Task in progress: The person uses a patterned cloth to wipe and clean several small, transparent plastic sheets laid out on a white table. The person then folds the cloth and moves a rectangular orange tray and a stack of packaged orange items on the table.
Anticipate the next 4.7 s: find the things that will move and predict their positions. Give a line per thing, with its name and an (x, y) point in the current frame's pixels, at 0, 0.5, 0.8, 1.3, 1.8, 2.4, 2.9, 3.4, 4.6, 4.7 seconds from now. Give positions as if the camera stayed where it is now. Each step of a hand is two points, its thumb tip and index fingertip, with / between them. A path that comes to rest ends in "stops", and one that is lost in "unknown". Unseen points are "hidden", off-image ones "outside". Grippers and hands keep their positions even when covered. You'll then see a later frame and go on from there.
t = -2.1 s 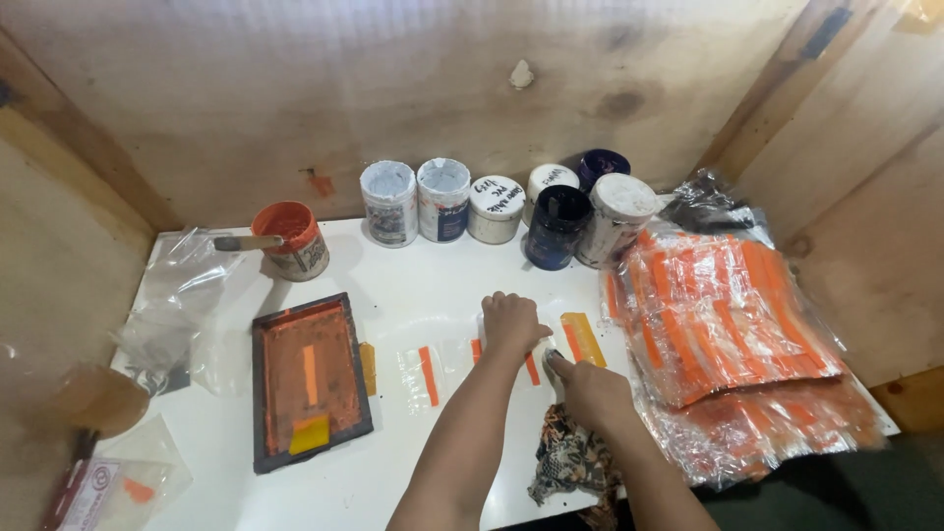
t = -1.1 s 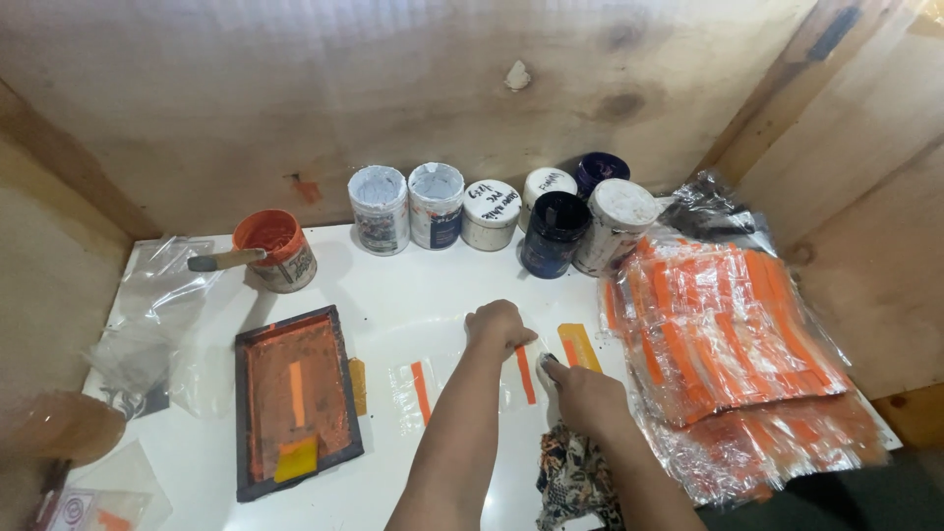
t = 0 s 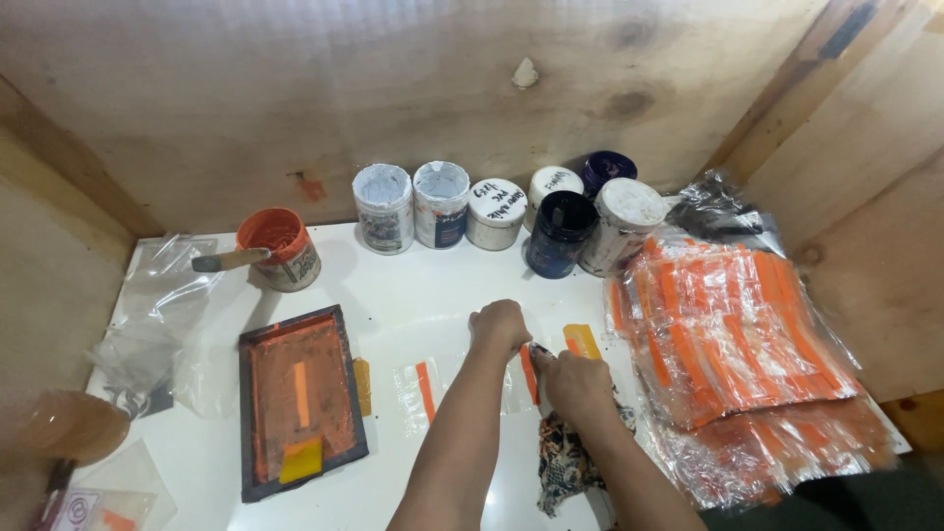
patterned cloth: (569, 451) (575, 484) (584, 497) (558, 471) (545, 462) (553, 467) (545, 465) (551, 511) (526, 463) (528, 465)
left hand: (521, 339)/(517, 328) (523, 338)/(516, 333) (531, 336)/(514, 328) (501, 341)/(490, 329) (500, 347)/(489, 329) (503, 336)/(486, 328) (513, 347)/(489, 327) (515, 346)/(485, 334) (465, 350)/(460, 334) (463, 351)/(460, 336)
right hand: (560, 374)/(539, 359) (580, 403)/(542, 377) (572, 461)/(554, 415) (536, 385)/(526, 365) (527, 378)/(512, 359) (538, 378)/(531, 360) (525, 380)/(513, 364) (558, 456)/(531, 418) (508, 383)/(487, 362) (509, 386)/(490, 368)

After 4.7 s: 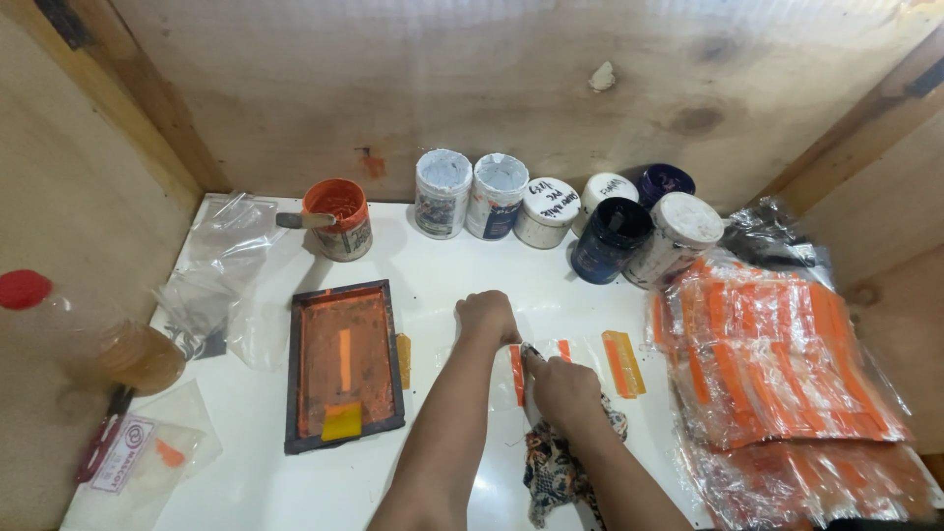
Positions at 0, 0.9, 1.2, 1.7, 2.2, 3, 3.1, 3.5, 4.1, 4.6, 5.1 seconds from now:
patterned cloth: (558, 460) (580, 504) (586, 499) (554, 480) (530, 496) outside (491, 484) stops
left hand: (506, 341)/(503, 326) (504, 340)/(501, 329) (520, 338)/(500, 327) (526, 366)/(513, 348) (495, 433)/(495, 399) (453, 441)/(454, 433) (437, 408)/(440, 396) (437, 366)/(443, 365) (429, 366)/(434, 363) (451, 346)/(448, 350) (462, 366)/(446, 349)
right hand: (547, 380)/(528, 361) (568, 448)/(535, 413) (586, 414)/(552, 378) (523, 387)/(509, 378) (476, 440)/(473, 376) (457, 466)/(461, 440) (553, 395)/(552, 392) (627, 375)/(632, 363) (631, 362)/(631, 349) (628, 357)/(625, 343) (628, 365)/(636, 346)

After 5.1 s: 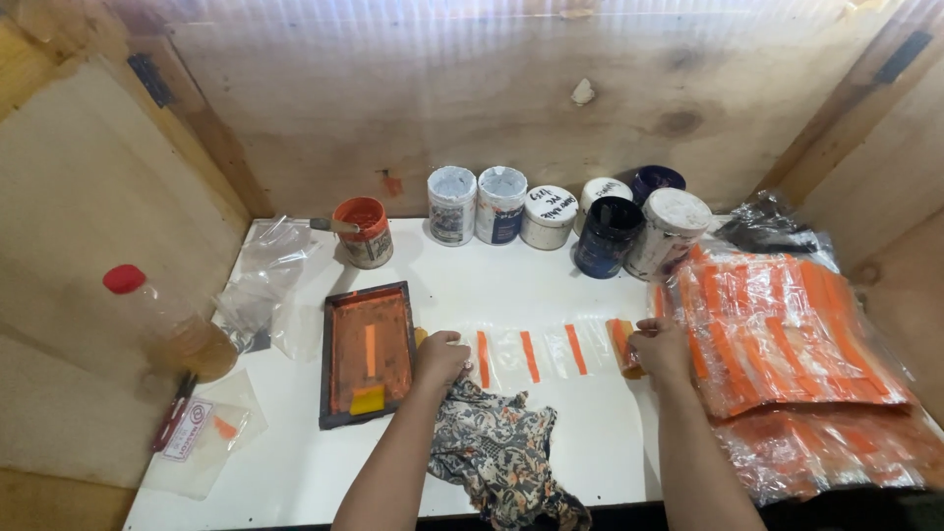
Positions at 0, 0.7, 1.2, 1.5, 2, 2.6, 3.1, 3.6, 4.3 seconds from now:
patterned cloth: (496, 448) (496, 448) (496, 448) (496, 448) (496, 448) (496, 448) (496, 448) (487, 430) (497, 348)
clear plastic sheet with orange stripes: (547, 351) (552, 327) (714, 321) (796, 332) (820, 342) (813, 346) (780, 345) stops
left hand: (474, 354)/(461, 342) (473, 320)/(464, 306) (613, 312)/(603, 303) (703, 319)/(691, 313) (729, 329)/(712, 317) (733, 337)/(725, 324) (595, 377)/(580, 354) (515, 450)/(505, 410) (507, 335)/(494, 311)
right hand: (627, 347)/(635, 330) (642, 310)/(645, 297) (814, 305)/(827, 295) (921, 322)/(940, 314) outside (928, 338)/(941, 334) (904, 311)/(911, 298) (512, 489)/(509, 436) (515, 359)/(511, 329)

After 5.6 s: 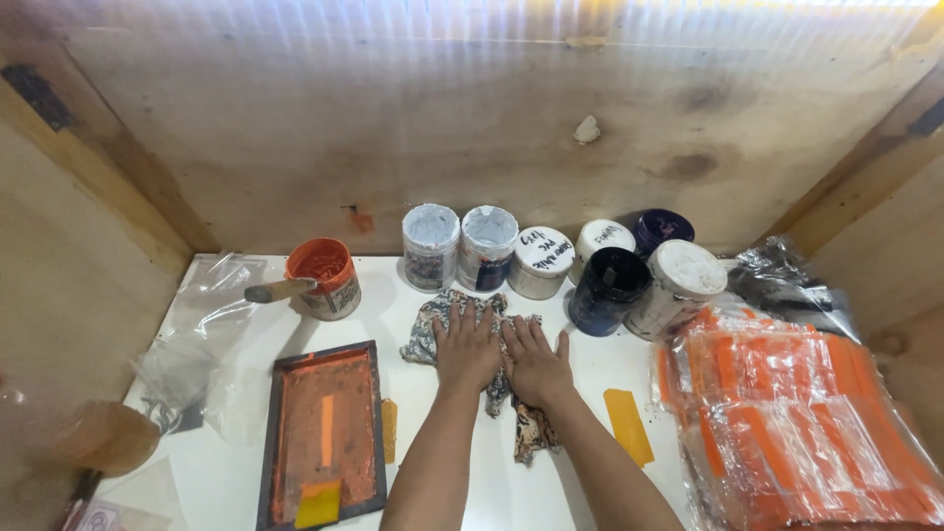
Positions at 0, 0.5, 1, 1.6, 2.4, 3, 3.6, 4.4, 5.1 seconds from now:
patterned cloth: (479, 354) (486, 400) (498, 474) (477, 446) (562, 372) (584, 381) (499, 475) (476, 412) (480, 352)
left hand: (496, 332)/(489, 310) (507, 381)/(501, 354) (502, 401)/(490, 422) (503, 441)/(482, 394) (485, 461)/(462, 424) (505, 431)/(474, 401) (524, 460)/(494, 416) (498, 476)/(487, 426) (487, 395)/(478, 373)
right hand: (503, 352)/(506, 327) (513, 398)/(518, 368) (503, 429)/(496, 400) (548, 417)/(526, 392) (548, 384)/(560, 358) (553, 386)/(574, 352) (489, 507)/(474, 447) (520, 447)/(524, 442) (515, 379)/(507, 366)

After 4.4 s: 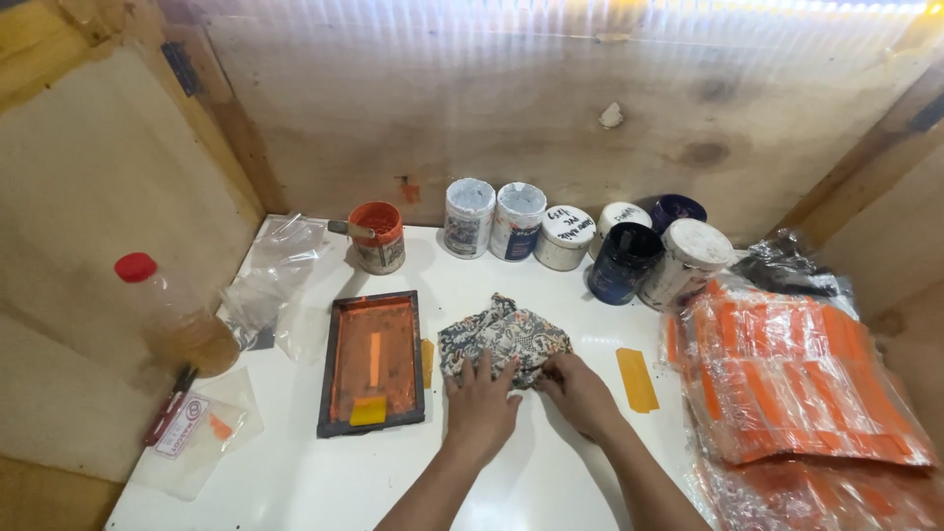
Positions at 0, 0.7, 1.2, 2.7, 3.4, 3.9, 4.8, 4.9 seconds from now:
patterned cloth: (504, 342) (510, 300) (511, 273) (572, 297) stops
rectangular orange screen tray with dark frame: (373, 361) (373, 361) (373, 361) (377, 360) (410, 352) (519, 315) stops
left hand: (521, 394)/(513, 357) (515, 332)/(506, 319) (518, 301)/(510, 289) (362, 316)/(344, 312) (357, 353)/(340, 336) (482, 316)/(467, 299) (327, 362)/(333, 349) (290, 376)/(297, 359)
right hand: (540, 380)/(544, 377) (538, 330)/(531, 321) (543, 299)/(531, 291) (467, 351)/(460, 342) (460, 387)/(444, 369) (562, 354)/(563, 334) (508, 351)/(505, 333) (473, 365)/(474, 346)

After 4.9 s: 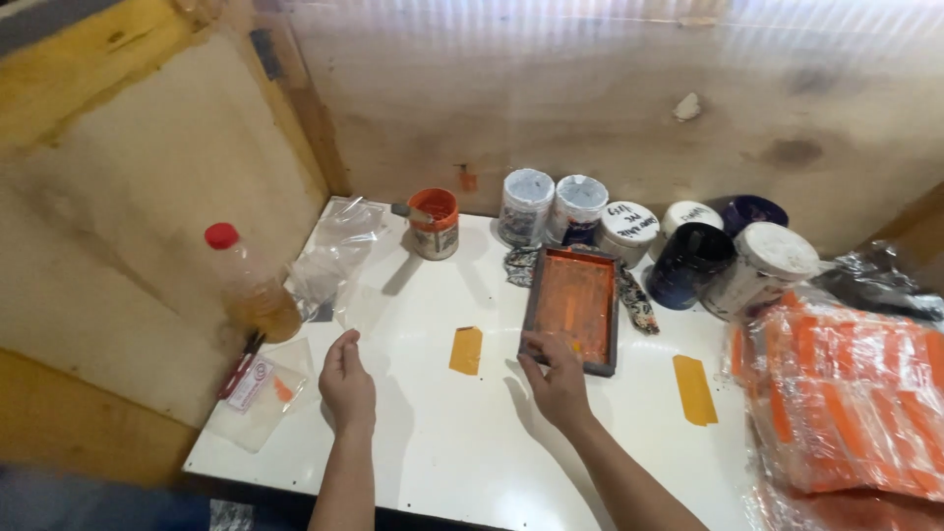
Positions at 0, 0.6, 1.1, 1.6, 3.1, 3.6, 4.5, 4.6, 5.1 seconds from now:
blank clear plastic sheet: hidden (327, 288) (329, 283) (463, 386) (569, 418) (578, 416) (576, 414) (576, 413) (570, 402)
left hand: (345, 349)/(352, 335) (366, 343)/(357, 327) (358, 283)/(322, 279) (477, 378)/(473, 363) (509, 410)/(505, 356) (543, 436)/(523, 387) (538, 414)/(517, 378) (536, 416)/(513, 376) (426, 298)/(402, 282)
right hand: (520, 356)/(523, 337) (401, 363)/(400, 337) (396, 366)/(403, 338) (479, 375)/(469, 369) (656, 397)/(660, 373) (609, 442)/(629, 405) (620, 438)/(627, 410) (622, 433)/(635, 400) (626, 432)/(642, 402)

